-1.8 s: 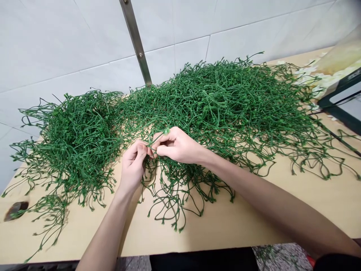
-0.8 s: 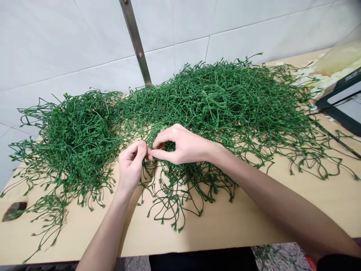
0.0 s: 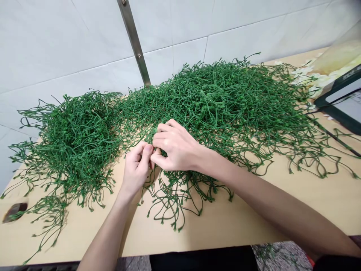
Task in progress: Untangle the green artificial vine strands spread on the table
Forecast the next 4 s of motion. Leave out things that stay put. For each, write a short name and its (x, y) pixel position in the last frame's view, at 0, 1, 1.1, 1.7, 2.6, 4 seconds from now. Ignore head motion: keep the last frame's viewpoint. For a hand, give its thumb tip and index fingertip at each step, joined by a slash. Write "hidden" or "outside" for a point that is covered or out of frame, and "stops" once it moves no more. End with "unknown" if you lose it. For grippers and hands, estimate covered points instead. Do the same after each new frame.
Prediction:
green artificial vine sprig: (152, 149) (142, 138) (133, 138) (139, 136) (152, 133) (150, 129)
left hand: (154, 145)/(151, 161) (142, 139)/(143, 151) (133, 135)/(136, 145) (146, 143)/(148, 140) (151, 144)/(149, 143) (147, 142)/(146, 143)
right hand: (153, 150)/(161, 155) (156, 143)/(157, 155) (157, 143)/(156, 152) (150, 153)/(151, 155) (155, 146)/(161, 152) (148, 148)/(149, 144)

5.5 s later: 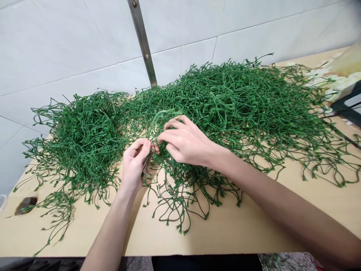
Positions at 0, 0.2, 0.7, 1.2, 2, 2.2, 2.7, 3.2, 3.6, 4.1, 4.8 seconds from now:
green artificial vine sprig: (153, 129) (150, 136) (161, 131) (161, 133) (162, 133) (165, 133) (163, 142) (165, 141) (165, 136) (160, 133) (156, 134)
left hand: (153, 141)/(153, 148) (150, 140)/(148, 141) (157, 144)/(155, 139) (159, 146)/(155, 145) (156, 146)/(155, 145) (155, 146)/(154, 145) (162, 150)/(161, 151) (159, 149)/(158, 150) (164, 147)/(158, 150) (157, 145)/(154, 145) (159, 144)/(155, 159)
right hand: (169, 142)/(162, 147) (163, 145)/(162, 150) (158, 148)/(161, 154) (161, 145)/(159, 150) (160, 144)/(158, 150) (160, 142)/(160, 148) (164, 151)/(172, 154) (163, 151)/(179, 155) (168, 148)/(173, 158) (153, 149)/(156, 154) (162, 152)/(166, 157)

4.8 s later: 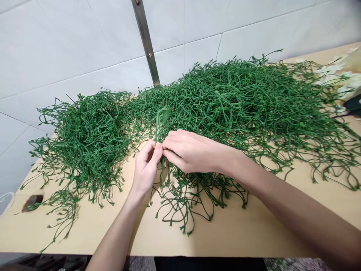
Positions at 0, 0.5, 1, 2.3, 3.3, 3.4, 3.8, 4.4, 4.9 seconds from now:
green artificial vine sprig: (159, 134) (162, 136) (136, 137) (181, 129) (177, 135) (180, 136) (138, 131) (139, 142) (141, 144)
left hand: (162, 144)/(159, 159) (166, 146)/(158, 160) (148, 139)/(149, 148) (166, 151)/(164, 147) (162, 149)/(164, 151) (164, 149)/(167, 153) (151, 142)/(150, 147) (150, 143)/(149, 147) (154, 142)/(150, 146)
right hand: (166, 152)/(169, 157) (166, 150)/(172, 161) (160, 148)/(160, 154) (166, 156)/(175, 162) (169, 153)/(178, 157) (170, 153)/(179, 155) (169, 138)/(164, 147) (157, 154)/(154, 152) (162, 151)/(165, 156)

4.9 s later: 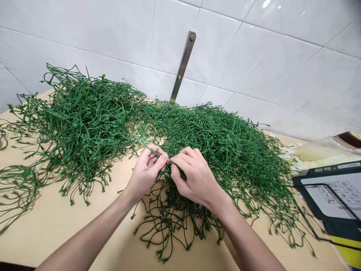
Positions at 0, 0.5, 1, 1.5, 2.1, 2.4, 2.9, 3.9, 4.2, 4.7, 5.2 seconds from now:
green artificial vine sprig: (153, 151) (149, 148) (164, 155) (161, 162) hidden hidden hidden hidden hidden hidden hidden
bunch of green artificial vine strands: hidden hidden hidden hidden hidden hidden hidden (135, 135) (122, 113) (153, 106) (199, 97)
left hand: (170, 155)/(163, 156) (167, 152)/(161, 155) (189, 187)/(180, 188) (168, 160)/(170, 161) (154, 101)/(154, 99) (173, 118)/(180, 104) (150, 133)/(155, 131) (135, 146)/(139, 135) (130, 101)/(136, 104) unknown
right hand: (172, 165)/(170, 170) (178, 161)/(169, 170) (168, 162)/(166, 148) unknown

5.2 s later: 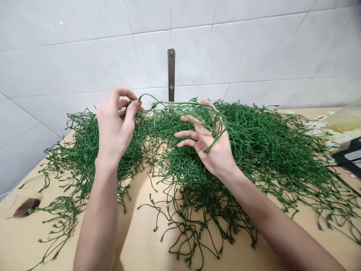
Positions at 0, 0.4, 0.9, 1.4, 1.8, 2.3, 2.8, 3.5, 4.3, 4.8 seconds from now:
bunch of green artificial vine strands: (183, 108) (201, 112) (208, 107) (209, 109) (207, 125) (186, 145) (183, 136) (193, 159) (182, 177) (176, 173)
left hand: (142, 101)/(140, 98) (156, 119)/(153, 116) (149, 127)/(150, 123) (164, 127)/(158, 115) (183, 131)/(181, 126) (184, 142)/(179, 139) (180, 127)/(180, 128) (189, 145)/(183, 156) (181, 171)/(180, 176) (176, 164)/(173, 170)
right hand: (193, 126)/(199, 103) (223, 109)/(217, 110) (238, 103)/(227, 99) (236, 100)/(216, 104) (235, 98)/(211, 114) (196, 147)/(194, 138) (190, 137)/(186, 137) (197, 153)/(194, 159) (186, 171)/(196, 180) (187, 160)/(183, 166)

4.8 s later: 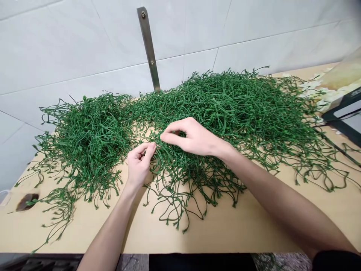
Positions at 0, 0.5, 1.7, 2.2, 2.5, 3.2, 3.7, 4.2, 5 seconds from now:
bunch of green artificial vine strands: (158, 153) (162, 156) (159, 154) (160, 156) (162, 158) (152, 159) (159, 160) (159, 158) (155, 151)
left hand: (156, 144)/(156, 151) (166, 150)/(163, 158) (158, 147)/(159, 154) (159, 147)/(160, 157) (162, 149)/(159, 162) (150, 145)/(150, 151) (161, 147)/(155, 162) (162, 146)/(157, 158) (156, 143)/(154, 147)
right hand: (164, 138)/(163, 145) (165, 147)/(171, 153) (165, 146)/(166, 148) (161, 151)/(161, 149) (164, 150)/(167, 151) (160, 147)/(156, 148) (163, 147)/(165, 147) (164, 144)/(161, 151) (166, 137)/(164, 142)

